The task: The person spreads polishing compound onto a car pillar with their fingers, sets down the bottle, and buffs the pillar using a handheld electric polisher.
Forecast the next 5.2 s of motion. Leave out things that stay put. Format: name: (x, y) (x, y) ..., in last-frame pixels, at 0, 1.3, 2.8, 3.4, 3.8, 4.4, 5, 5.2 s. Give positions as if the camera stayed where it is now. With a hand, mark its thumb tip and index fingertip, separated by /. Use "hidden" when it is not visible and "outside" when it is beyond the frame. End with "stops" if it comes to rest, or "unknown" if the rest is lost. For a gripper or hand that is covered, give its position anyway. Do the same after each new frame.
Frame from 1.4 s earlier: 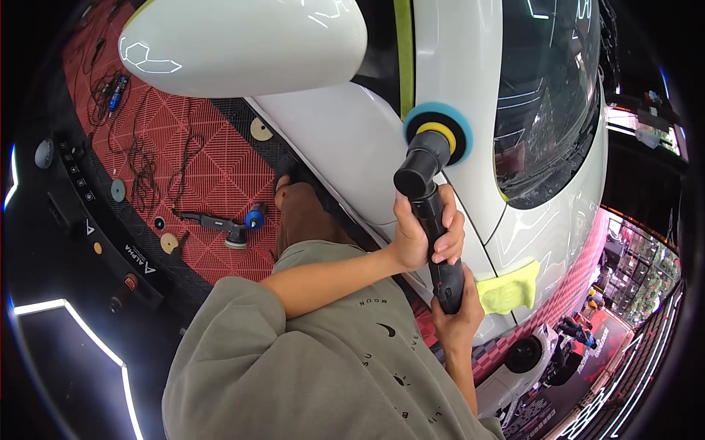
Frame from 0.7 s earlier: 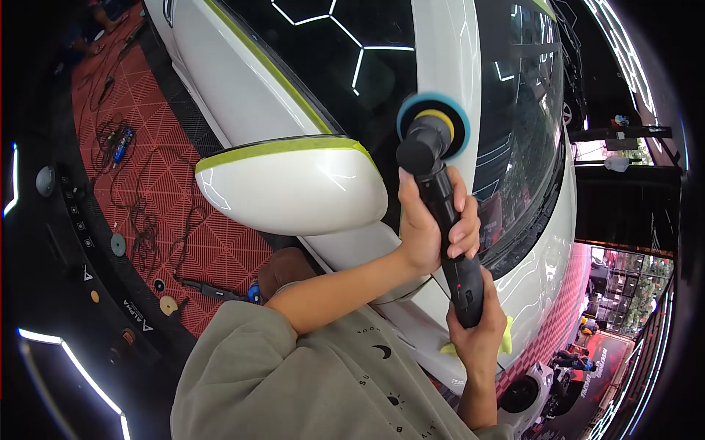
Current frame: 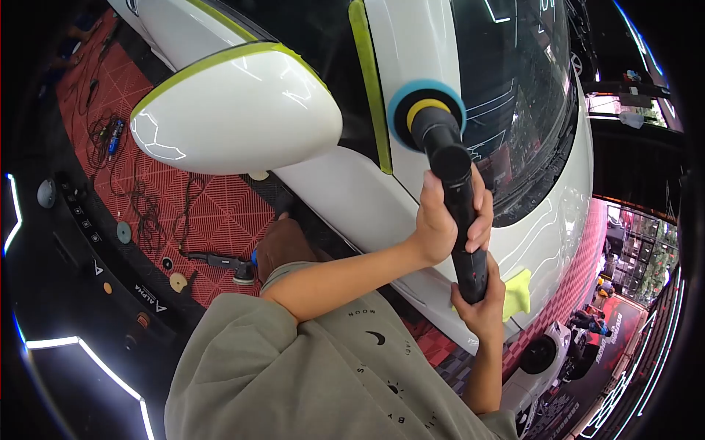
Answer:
black handheld polisher with blue pad: (458, 189) (480, 276) (531, 72) (499, 214) (485, 266) (494, 294) (481, 311) (474, 306)
left hand: (411, 157)/(474, 196) (471, 273)/(491, 286) outside/(547, 42) (514, 170)/(516, 216) (501, 235)/(501, 257) (507, 264)/(507, 285) (493, 284)/(492, 307) (485, 280)/(487, 301)
right hand: (457, 284)/(479, 246) (472, 330)/(486, 308) (505, 208)/(519, 161) (452, 295)/(464, 269) (445, 325)/(457, 302) (456, 348)/(469, 328) (437, 361)/(452, 344) (437, 353)/(455, 333)

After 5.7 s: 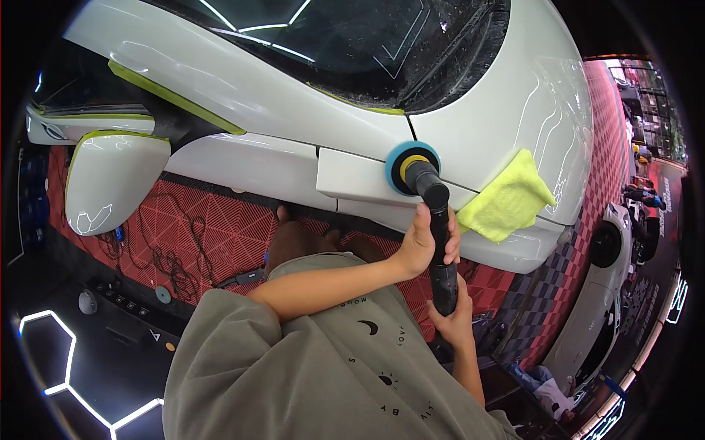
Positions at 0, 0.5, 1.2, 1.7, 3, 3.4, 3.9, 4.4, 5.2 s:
black handheld polisher with blue pad: (438, 229) (448, 210) (238, 77) (69, 55) (335, 161) (397, 167) (449, 198) (441, 191) (239, 94)
left hand: (415, 197)/(449, 222) (434, 159)/(458, 199) (143, 32)/(224, 37) unknown
right hand: (428, 301)/(446, 268) (421, 304)/(432, 274) (294, 230)/(301, 183) (110, 131)/(118, 48) (377, 266)/(384, 218) (436, 250)/(444, 222) (495, 251)/(494, 226) (493, 243)/(491, 220) (376, 159)/(365, 118)

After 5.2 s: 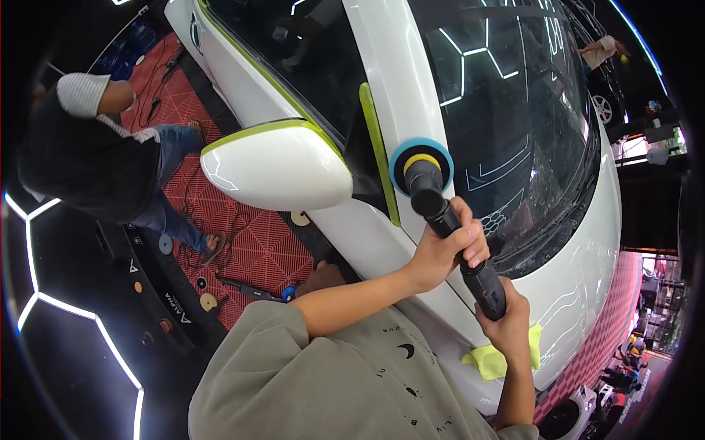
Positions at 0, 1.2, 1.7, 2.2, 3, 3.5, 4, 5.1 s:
black handheld polisher with blue pad: (453, 231) (452, 281) (442, 279) (434, 117) (422, 230) (422, 289) (417, 199) (444, 252)
left hand: (478, 225)/(464, 223) (461, 281)/(452, 274) (445, 273)/(438, 267) (411, 60)/(398, 79) (414, 214)/(407, 210) (415, 278)/(410, 273) (398, 169)/(390, 165) (449, 250)/(440, 243)
right hand: (482, 306)/(491, 284) (499, 327)/(504, 305) (491, 328)/(496, 305) (519, 208)/(523, 172) (486, 308)/(491, 279) (472, 345)/(479, 321) (489, 290)/(495, 254) (482, 319)/(489, 294)

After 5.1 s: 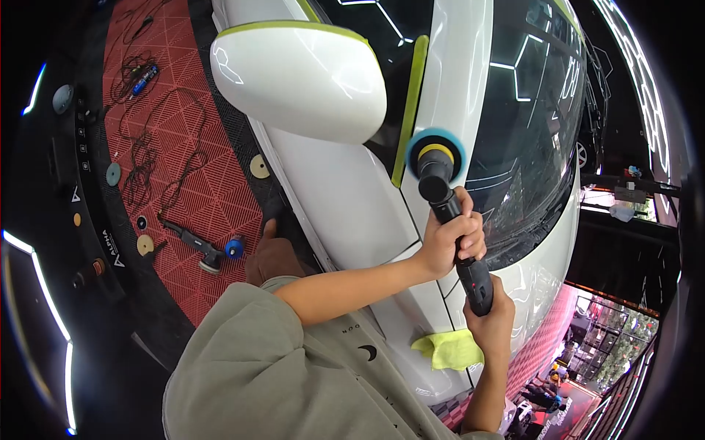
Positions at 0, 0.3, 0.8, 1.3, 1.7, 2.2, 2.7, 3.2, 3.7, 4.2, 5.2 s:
black handheld polisher with blue pad: (455, 222) (444, 273) (482, 198) (545, 94) (467, 241) (440, 319) (451, 321) (448, 273) (466, 324) (481, 258) (487, 222)
left hand: (476, 218)/(465, 209) (458, 273)/(450, 266) (508, 188)/(496, 180) (561, 51)/(554, 55) (499, 241)/(489, 231) (461, 326)/(457, 318) (470, 325)/(468, 317) (478, 274)/(477, 264) (501, 310)/(484, 313) (534, 229)/(510, 237) (544, 197)/(523, 190)
right hand: (471, 300)/(483, 276) (456, 332)/(466, 314) (485, 278)/(497, 262) (535, 185)/(545, 164) (456, 310)/(467, 296) (435, 366)/(445, 355) (431, 368)/(442, 360) (416, 333)/(429, 320) (419, 369)/(425, 368) (423, 319)/(451, 293) (417, 301)/(472, 271)

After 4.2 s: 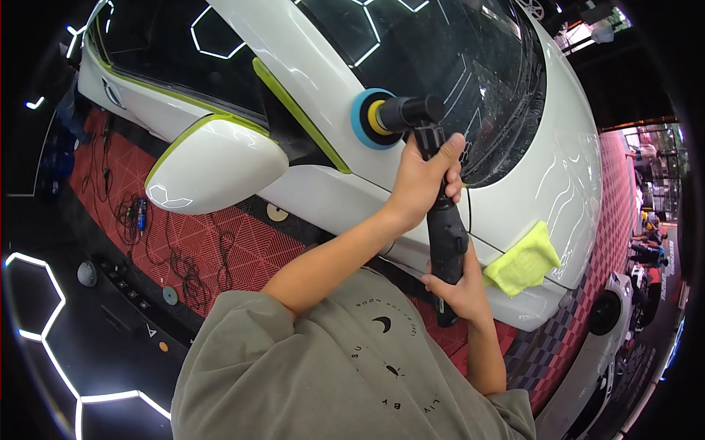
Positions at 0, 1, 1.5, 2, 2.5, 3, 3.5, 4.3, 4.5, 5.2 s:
black handheld polisher with blue pad: (438, 192) (410, 160) (331, 81) (370, 116) (422, 208) (460, 248) (483, 261) (370, 80) (316, 34) (409, 202)
left hand: (460, 132)/(447, 155) (431, 99)/(416, 106) outside/(313, 2) (380, 26)/(369, 50) (451, 162)/(438, 172) (488, 215)/(480, 219) (507, 223)/(497, 230) outside/(357, 5) outside (434, 166)/(427, 168)
right hand: (426, 275)/(444, 236) (402, 266)/(447, 206) (348, 186)/(365, 121) (369, 222)/(388, 171) (412, 287)/(429, 244) (442, 312)/(459, 277) (465, 323)/(482, 288) (380, 179)/(397, 120) (344, 134)/(359, 63) (414, 278)/(431, 236)

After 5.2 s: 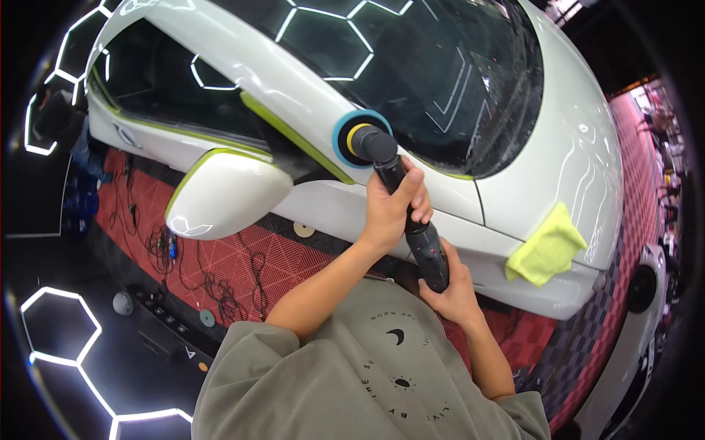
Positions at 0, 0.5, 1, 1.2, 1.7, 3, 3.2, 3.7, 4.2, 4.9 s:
black handheld polisher with blue pad: (405, 203) (484, 254) (489, 262) (457, 247) (492, 263) (260, 57) (207, 32) (260, 101) (346, 182) (385, 227)
left hand: (416, 164)/(413, 167) (503, 229)/(498, 231) (510, 251)/(503, 248) (477, 237)/(467, 232) (511, 256)/(502, 252) (219, 16)/(214, 26) (167, 7)/(165, 20) (216, 74)/(215, 79) (325, 163)/(316, 164) (365, 211)/(357, 209)
right hand: (424, 278)/(437, 234) (479, 316)/(494, 282) (484, 319)/(501, 291) (469, 306)/(483, 273) (491, 318)/(507, 289) (343, 116)/(320, 52) (290, 59)/(257, 9) (375, 134)/(323, 77) (448, 232)/(413, 181) (464, 271)/(439, 228)

